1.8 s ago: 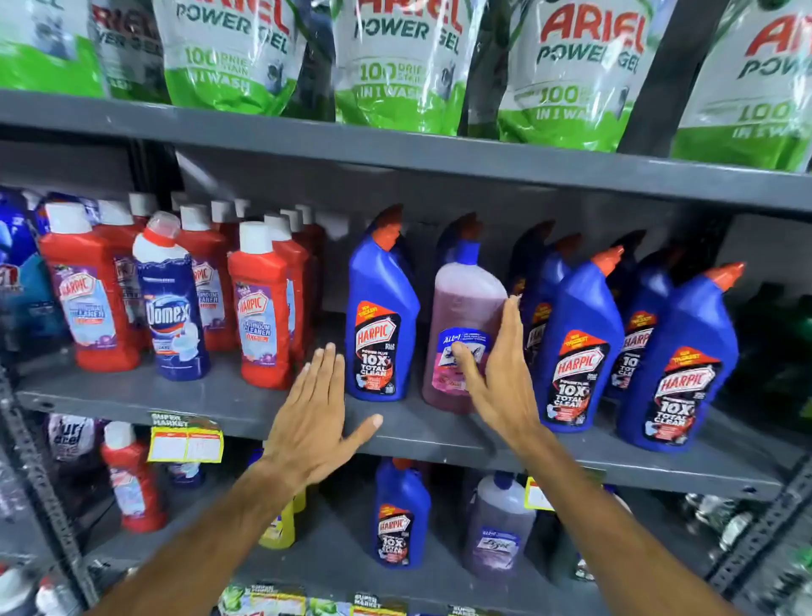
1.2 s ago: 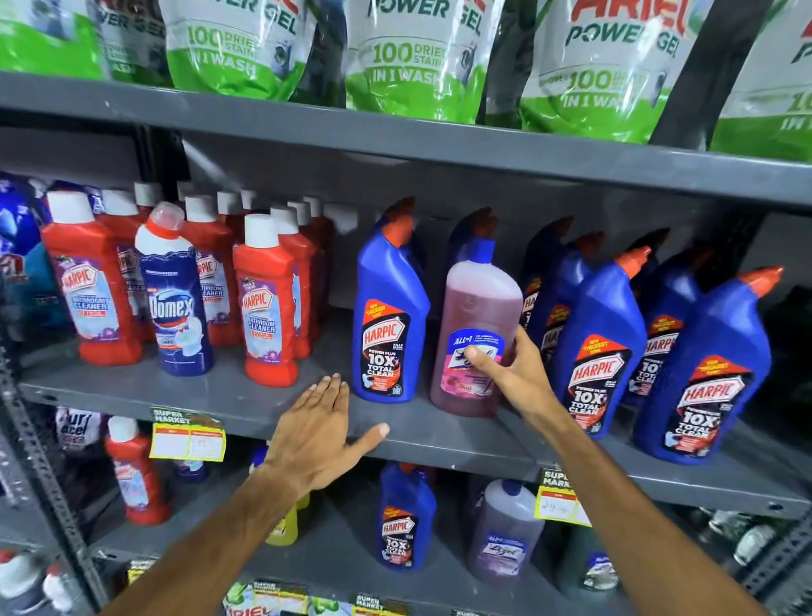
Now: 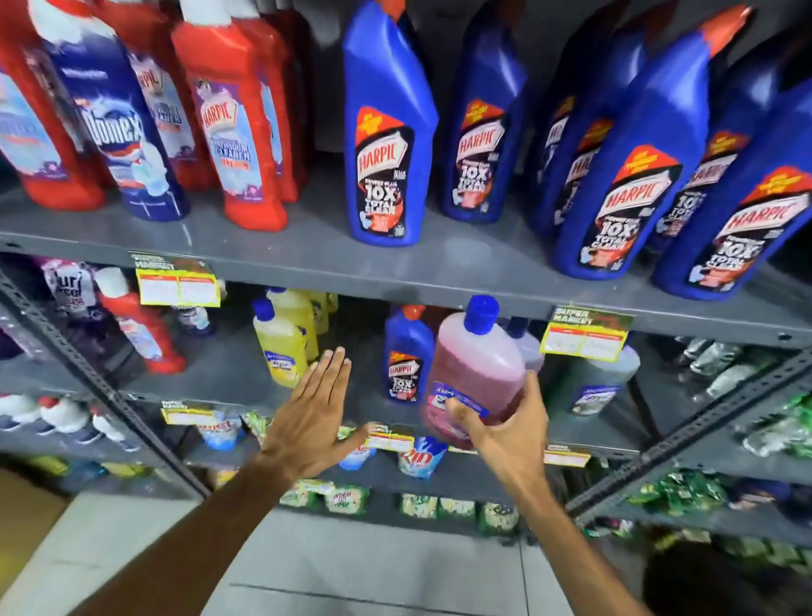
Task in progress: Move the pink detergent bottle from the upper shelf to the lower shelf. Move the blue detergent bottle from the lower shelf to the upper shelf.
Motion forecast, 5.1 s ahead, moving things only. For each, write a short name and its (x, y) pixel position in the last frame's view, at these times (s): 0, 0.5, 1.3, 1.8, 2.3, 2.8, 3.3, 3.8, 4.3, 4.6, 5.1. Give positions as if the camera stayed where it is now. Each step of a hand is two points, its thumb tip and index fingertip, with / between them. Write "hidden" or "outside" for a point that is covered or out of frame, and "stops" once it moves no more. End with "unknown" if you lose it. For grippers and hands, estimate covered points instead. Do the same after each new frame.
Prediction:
blue Harpic bottle with orange cap: (407, 356) (407, 356) (407, 356) (401, 352) (403, 369) (426, 338) (462, 177) (482, 163) stops
left hand: (369, 426)/(343, 362) (381, 427)/(358, 369) (389, 419)/(362, 370) (389, 421)/(362, 371) (385, 426)/(356, 369) (377, 386)/(344, 309) (380, 268)/(318, 187) (386, 274)/(337, 210) stops
right hand: (449, 407)/(492, 373) (446, 393)/(485, 389) (420, 392)/(468, 374) (391, 345)/(412, 321) (397, 367)/(411, 343) (407, 324)/(436, 285) (452, 116)/(483, 68) (469, 97)/(495, 67) (460, 257)/(483, 204) (462, 255)/(483, 210) (464, 254)/(488, 201)

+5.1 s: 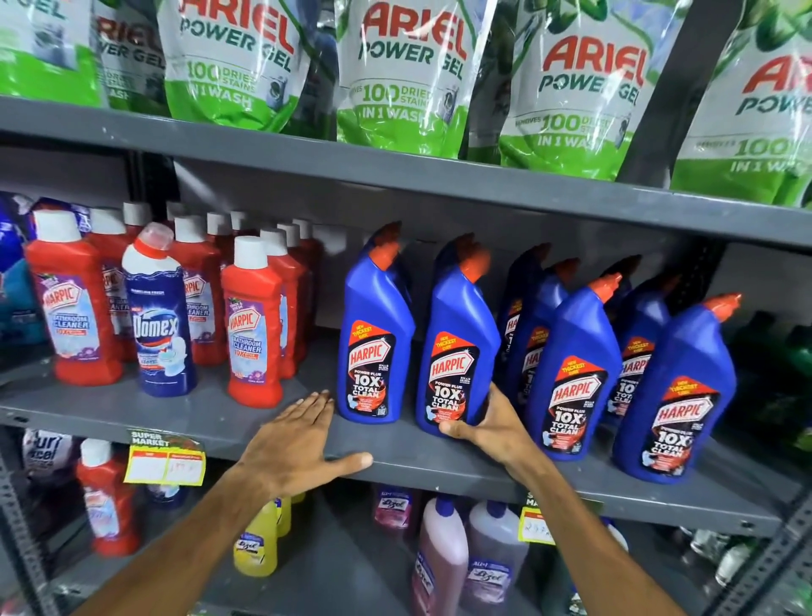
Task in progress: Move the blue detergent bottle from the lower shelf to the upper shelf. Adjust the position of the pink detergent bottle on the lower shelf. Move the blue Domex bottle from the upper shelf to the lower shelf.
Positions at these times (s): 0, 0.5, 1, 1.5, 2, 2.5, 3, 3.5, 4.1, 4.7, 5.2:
pink detergent bottle with blue cap: (440, 559) (440, 559) (440, 559) (440, 559) (442, 550) (396, 527) (395, 527) (399, 527) (395, 533) stops
left hand: (369, 455)/(330, 391) (370, 456)/(330, 391) (369, 477)/(321, 406) outside/(337, 541) outside/(338, 546) outside/(339, 546) outside/(339, 547) outside/(340, 547) outside/(311, 571) (68, 586)/outside (49, 458)/(14, 387)
right hand: (439, 434)/(459, 385) (442, 436)/(460, 386) (446, 445)/(484, 392) (454, 596)/(468, 571) (415, 589)/(451, 575) (386, 576)/(408, 544) (384, 589)/(401, 556) (385, 592)/(403, 560) (392, 579)/(433, 533) (140, 515)/(158, 471) (142, 369)/(198, 340)

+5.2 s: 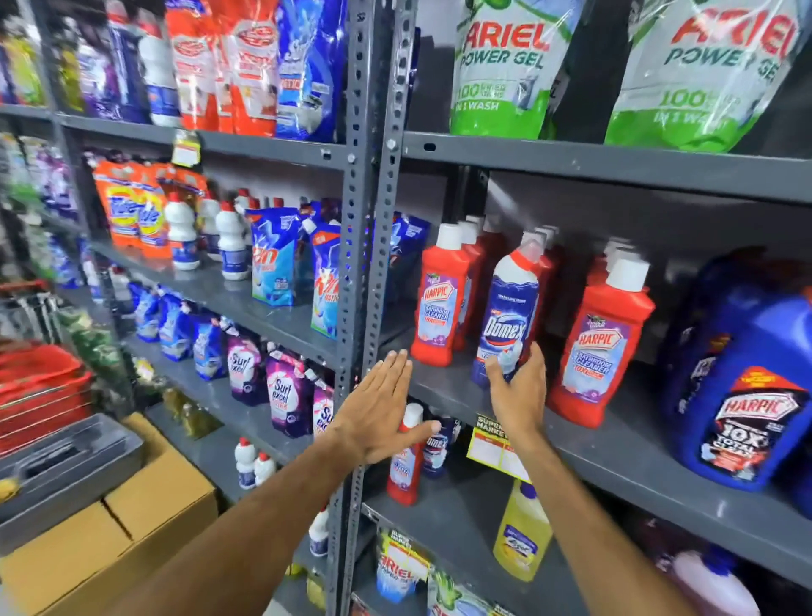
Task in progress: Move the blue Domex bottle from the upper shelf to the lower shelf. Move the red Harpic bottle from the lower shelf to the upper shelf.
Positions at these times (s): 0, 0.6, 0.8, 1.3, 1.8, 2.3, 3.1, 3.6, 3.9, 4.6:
blue Domex bottle: (509, 315) (499, 319) (472, 334) (419, 432) (446, 492) (461, 471) (454, 461) stops
red Harpic bottle with white cap: (406, 460) (406, 460) (406, 460) (406, 460) (406, 460) (406, 460) (406, 460) (410, 457) (421, 478) (460, 351)
left hand: (436, 423)/(405, 358) (434, 411)/(408, 360) (422, 430)/(397, 371) (397, 502)/(371, 438) (411, 547)/(384, 508) (422, 528)/(382, 494) (418, 524)/(383, 493) (418, 526)/(383, 490) (407, 553)/(377, 497) (427, 407)/(398, 345)
right hand: (489, 364)/(527, 347) (479, 364)/(505, 349) (453, 379)/(477, 361) (409, 478)/(431, 445) (435, 535)/(453, 521) (451, 508)/(470, 491) (416, 509)/(435, 497) (400, 474)/(416, 462) (410, 495)/(424, 479) (442, 370)/(459, 353)

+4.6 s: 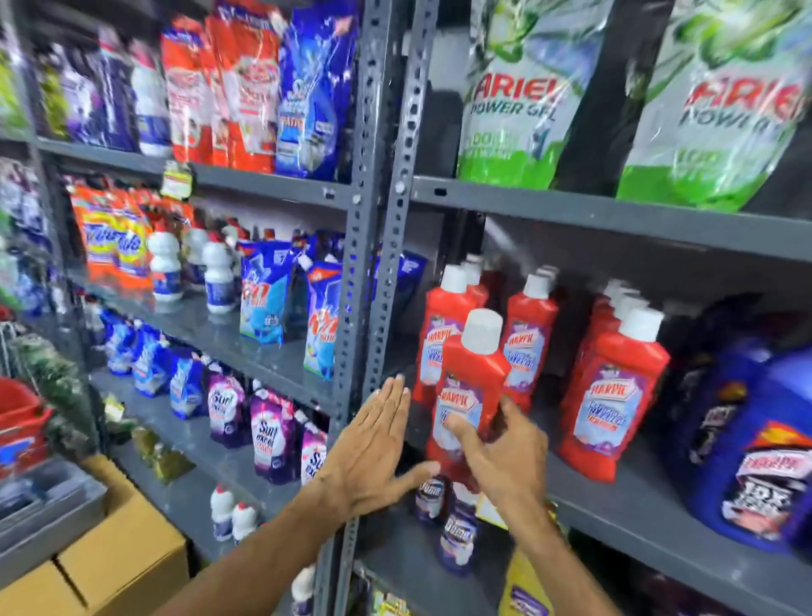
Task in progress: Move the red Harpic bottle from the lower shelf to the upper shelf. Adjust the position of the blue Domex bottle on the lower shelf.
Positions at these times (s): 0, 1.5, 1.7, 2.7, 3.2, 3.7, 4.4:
blue Domex bottle: (459, 533) (459, 533) (459, 533) (459, 533) (470, 514) (419, 504) (419, 501)
red Harpic bottle with white cap: (466, 398) (507, 366) (506, 366) (537, 371) stops
left hand: (435, 463)/(402, 392) (447, 451)/(411, 398) (446, 450)/(410, 397) (416, 590)/(391, 536) (414, 583)/(381, 543) (413, 584)/(384, 535) (413, 582)/(383, 534)
right hand: (452, 424)/(469, 404) (486, 427)/(505, 399) (485, 427)/(505, 400) (446, 584)/(441, 570) (446, 560)/(465, 551) (403, 552)/(420, 537) (400, 553)/(421, 532)

